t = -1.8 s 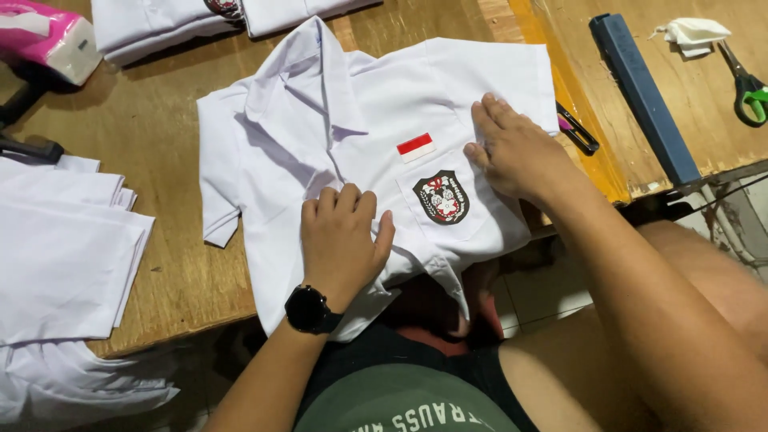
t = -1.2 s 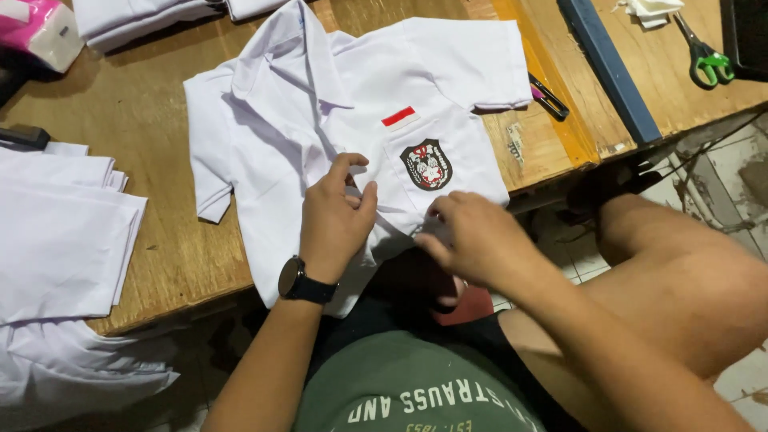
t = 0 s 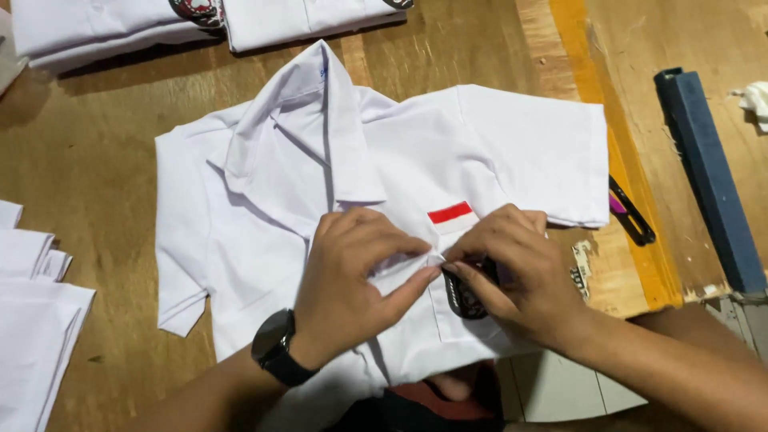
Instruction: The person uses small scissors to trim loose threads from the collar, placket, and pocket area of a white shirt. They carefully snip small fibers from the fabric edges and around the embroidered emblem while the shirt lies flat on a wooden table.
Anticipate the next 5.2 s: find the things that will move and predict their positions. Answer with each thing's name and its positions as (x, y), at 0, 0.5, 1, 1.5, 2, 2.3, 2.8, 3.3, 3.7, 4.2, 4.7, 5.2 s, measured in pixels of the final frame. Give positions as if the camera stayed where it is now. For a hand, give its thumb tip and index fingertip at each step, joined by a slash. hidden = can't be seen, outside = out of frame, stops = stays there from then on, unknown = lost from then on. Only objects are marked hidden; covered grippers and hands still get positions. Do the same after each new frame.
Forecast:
black and pink thread snips: (628, 212) (628, 212) (628, 212) (628, 212) (628, 212) (628, 212) (628, 212) (628, 212) (628, 212) (628, 212) (628, 212) (653, 190)
left hand: (438, 271)/(427, 250) (428, 263)/(424, 255) (425, 263)/(431, 246) (432, 270)/(425, 265) (431, 276)/(431, 263) (428, 275)/(428, 259) (436, 295)/(429, 258) (431, 274)/(428, 260) (427, 269)/(414, 264) (429, 271)/(420, 256) (404, 275)/(396, 258) (400, 268)/(389, 249)
right hand: (445, 265)/(448, 260) (440, 259)/(451, 253) (439, 273)/(438, 263) (453, 272)/(442, 266) (458, 268)/(436, 263) (455, 268)/(437, 262) (439, 286)/(445, 267) (436, 260)/(438, 249) (430, 255)/(431, 255) (437, 260)/(435, 257) (579, 214)/(589, 201) (640, 202)/(653, 189)

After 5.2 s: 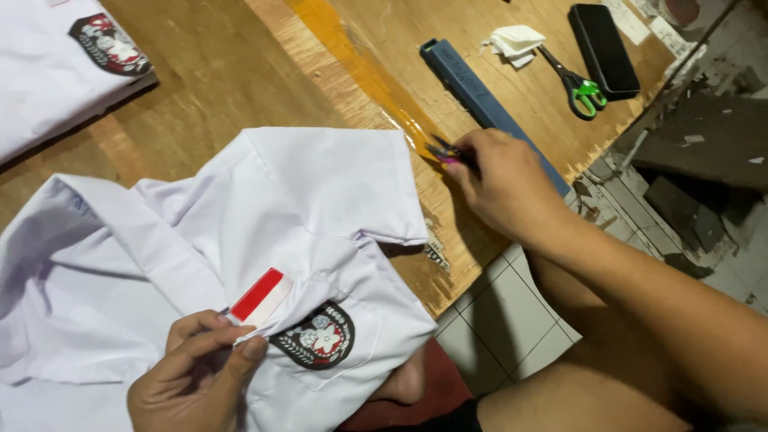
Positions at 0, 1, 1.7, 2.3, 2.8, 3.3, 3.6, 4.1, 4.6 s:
white short-sleeved shirt with emblem: (192, 324) (188, 346) (194, 345) (197, 347) (201, 344) (202, 340) (200, 340) (194, 343) (193, 342)
black and pink thread snips: (456, 155) (317, 321) (306, 307) (282, 309) (287, 309) (284, 321) (271, 324) (318, 303) (326, 316)
left hand: (262, 337)/(240, 324) (268, 345)/(260, 331) (278, 345)/(265, 330) (271, 343)/(267, 323) (280, 343)/(270, 329) (268, 349)/(262, 328) (267, 350)/(263, 328) (259, 343)/(265, 327) (260, 344)/(265, 329)
right hand: (453, 168)/(459, 152) (300, 336)/(293, 309) (290, 327)/(246, 327) (273, 330)/(268, 325) (287, 323)/(258, 317) (301, 320)/(269, 302) (296, 304)/(295, 299) (300, 318)/(297, 306) (304, 338)/(302, 311)

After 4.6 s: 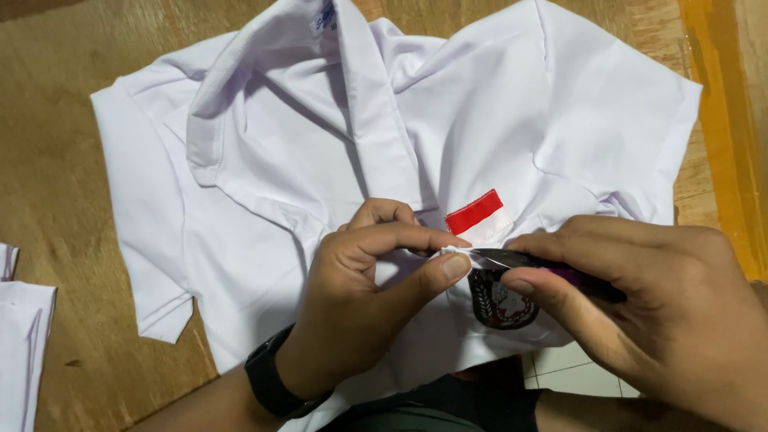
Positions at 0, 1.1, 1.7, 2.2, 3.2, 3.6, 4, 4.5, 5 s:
black and pink thread snips: (542, 269) (528, 271) (527, 270) (530, 270) (530, 267) (530, 267) (534, 267) (558, 234) (512, 228)
right hand: (515, 283)/(514, 249) (502, 294)/(503, 253) (497, 290)/(499, 253) (499, 285)/(500, 256) (497, 284)/(499, 260) (497, 284)/(499, 260) (502, 284)/(499, 267) (475, 263)/(477, 241) (504, 246)/(492, 236)

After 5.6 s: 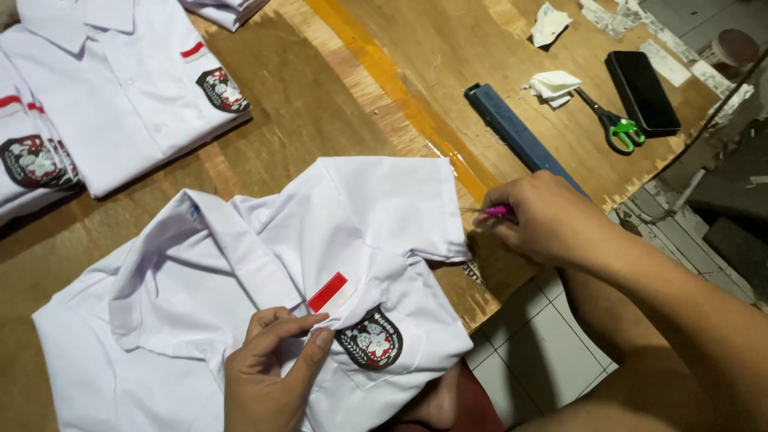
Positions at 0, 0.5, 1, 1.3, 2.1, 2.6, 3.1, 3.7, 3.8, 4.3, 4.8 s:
white short-sleeved shirt with emblem: (264, 312) (267, 309) (283, 342) (285, 328) (280, 309) (271, 300) stops
black and pink thread snips: (496, 211) (490, 172) (495, 184) (498, 192) (498, 192) (498, 192) (498, 192) (498, 192) (498, 192) (495, 186) (493, 181)
left hand: (329, 336)/(323, 313) (333, 335)/(334, 307) (253, 279)/(235, 261) (221, 198)/(214, 218) (229, 222)/(201, 208) (336, 341)/(286, 249) (337, 348)/(278, 249) (336, 347)/(280, 251) (336, 347)/(281, 250) (332, 349)/(286, 258) (338, 326)/(311, 281)
right hand: (490, 228)/(485, 227) (489, 184)/(495, 164) (469, 209)/(459, 173) (435, 257)/(405, 235) (401, 314)/(372, 273) (352, 335)/(336, 286) (334, 303)/(308, 284) (318, 283)/(322, 277) (318, 279)/(326, 273) (407, 222)/(420, 218) (489, 190)/(495, 177)

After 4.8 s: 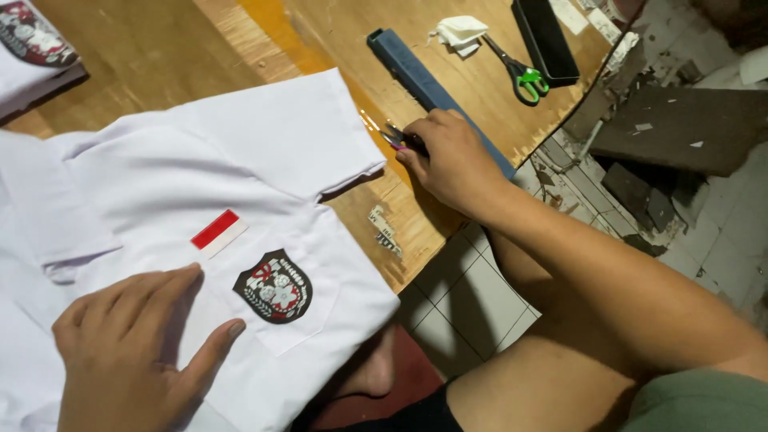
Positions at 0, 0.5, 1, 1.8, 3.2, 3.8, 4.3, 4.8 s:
black and pink thread snips: (404, 140) (324, 251) (249, 265) (255, 271) (247, 268) (247, 268) (246, 267) (256, 246)
left hand: (239, 323)/(196, 277) (218, 322)/(189, 300) (230, 330)/(205, 295) (185, 289)/(203, 269) (156, 281)/(187, 278) (159, 281)/(188, 278) (159, 280)/(187, 277) (169, 280)/(187, 280)
right hand: (402, 150)/(407, 136) (313, 262)/(304, 237) (245, 283)/(239, 255) (242, 287)/(240, 259) (229, 290)/(236, 263) (230, 289)/(234, 266) (227, 288)/(237, 267) (243, 275)/(252, 251)

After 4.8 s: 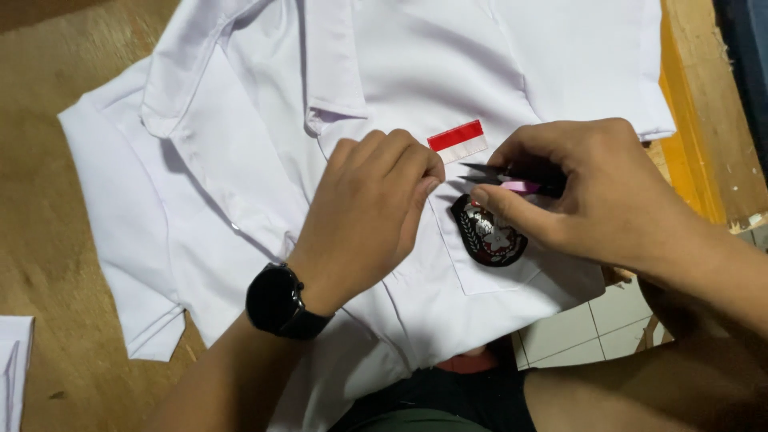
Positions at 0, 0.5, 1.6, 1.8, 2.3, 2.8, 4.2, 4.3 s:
black and pink thread snips: (510, 179) (501, 253) (485, 213) (524, 161) (502, 286) (526, 282) (507, 345) (508, 347)
left hand: (417, 178)/(430, 185) (451, 200)/(458, 203) (442, 280)/(446, 235) (435, 269)/(440, 238) (404, 298)/(399, 220) (447, 312)/(447, 262) (469, 334)/(493, 236) (472, 336)/(493, 237)
right hand: (478, 203)/(490, 180) (490, 215)/(465, 195) (455, 227)/(449, 195) (499, 184)/(484, 156) (504, 307)/(453, 218) (500, 309)/(477, 265) (503, 302)/(480, 349) (505, 308)/(475, 350)

